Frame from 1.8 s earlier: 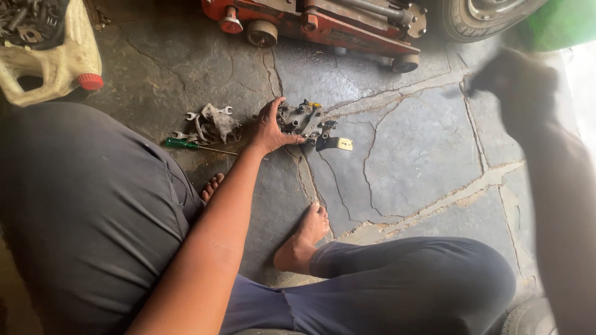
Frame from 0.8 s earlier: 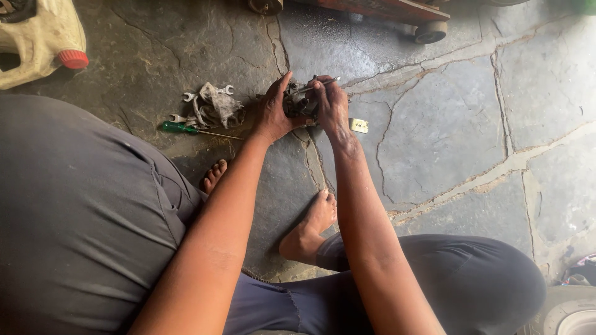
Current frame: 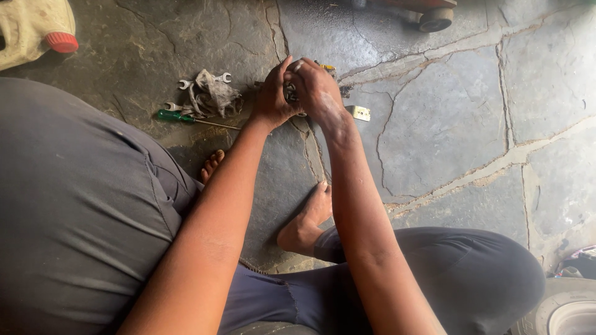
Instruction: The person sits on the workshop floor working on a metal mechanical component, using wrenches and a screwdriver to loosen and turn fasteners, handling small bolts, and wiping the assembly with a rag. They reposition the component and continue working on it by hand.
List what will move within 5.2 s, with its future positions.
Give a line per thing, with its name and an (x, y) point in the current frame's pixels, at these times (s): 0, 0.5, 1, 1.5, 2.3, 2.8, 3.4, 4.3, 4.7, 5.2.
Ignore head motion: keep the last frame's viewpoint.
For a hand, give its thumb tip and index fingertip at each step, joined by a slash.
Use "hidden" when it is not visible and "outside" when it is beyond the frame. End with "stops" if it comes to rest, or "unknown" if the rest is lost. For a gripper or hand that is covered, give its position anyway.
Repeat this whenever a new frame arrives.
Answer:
small open-ended steel wrench: (297, 69) (311, 73) (316, 65) (312, 63) (302, 61) (299, 60) (309, 61) (311, 55) stops
left hand: (315, 105)/(286, 55) (314, 109)/(284, 54) (314, 108)/(285, 53) (314, 108)/(284, 51) (315, 105)/(283, 50) (316, 100)/(283, 49) (318, 101)/(286, 47) (318, 99)/(287, 46) (316, 102)/(287, 47) (223, 99)/(216, 81)
right hand: (290, 73)/(291, 74) (307, 66)/(309, 59) (309, 65)/(304, 67) (308, 59)/(301, 66) (296, 61)/(293, 69) (296, 64)/(292, 72) (300, 62)/(299, 58) (303, 61)/(302, 57) stops

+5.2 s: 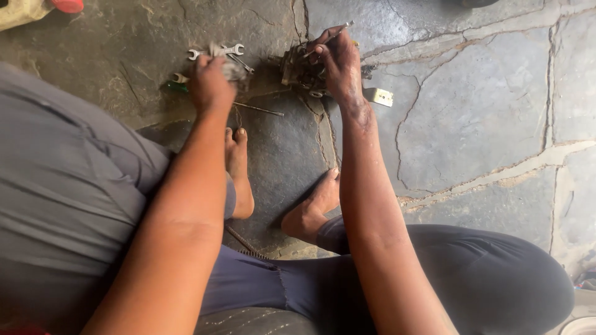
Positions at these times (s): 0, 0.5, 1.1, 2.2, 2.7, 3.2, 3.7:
grey metal mechanical assembly: (312, 69) (312, 69) (304, 67) (300, 64) (307, 61) (313, 62) (315, 63)
small open-ended steel wrench: (328, 39) (325, 35) hidden hidden (302, 34) (312, 33) (314, 34)
dirty grey rag: (228, 69) (149, 87) stops
left hand: (232, 82)/(225, 62) (274, 80)/(255, 40) (315, 73)/(296, 39) (313, 60)/(294, 37) (314, 68)/(295, 35) (315, 68)/(295, 29) (317, 74)/(301, 33)
right hand: (316, 46)/(319, 42) (325, 30)/(316, 36) (292, 30)/(294, 30) (282, 38)/(283, 28) (311, 10)/(307, 14) (329, 13)/(325, 15) (334, 14)/(326, 19)

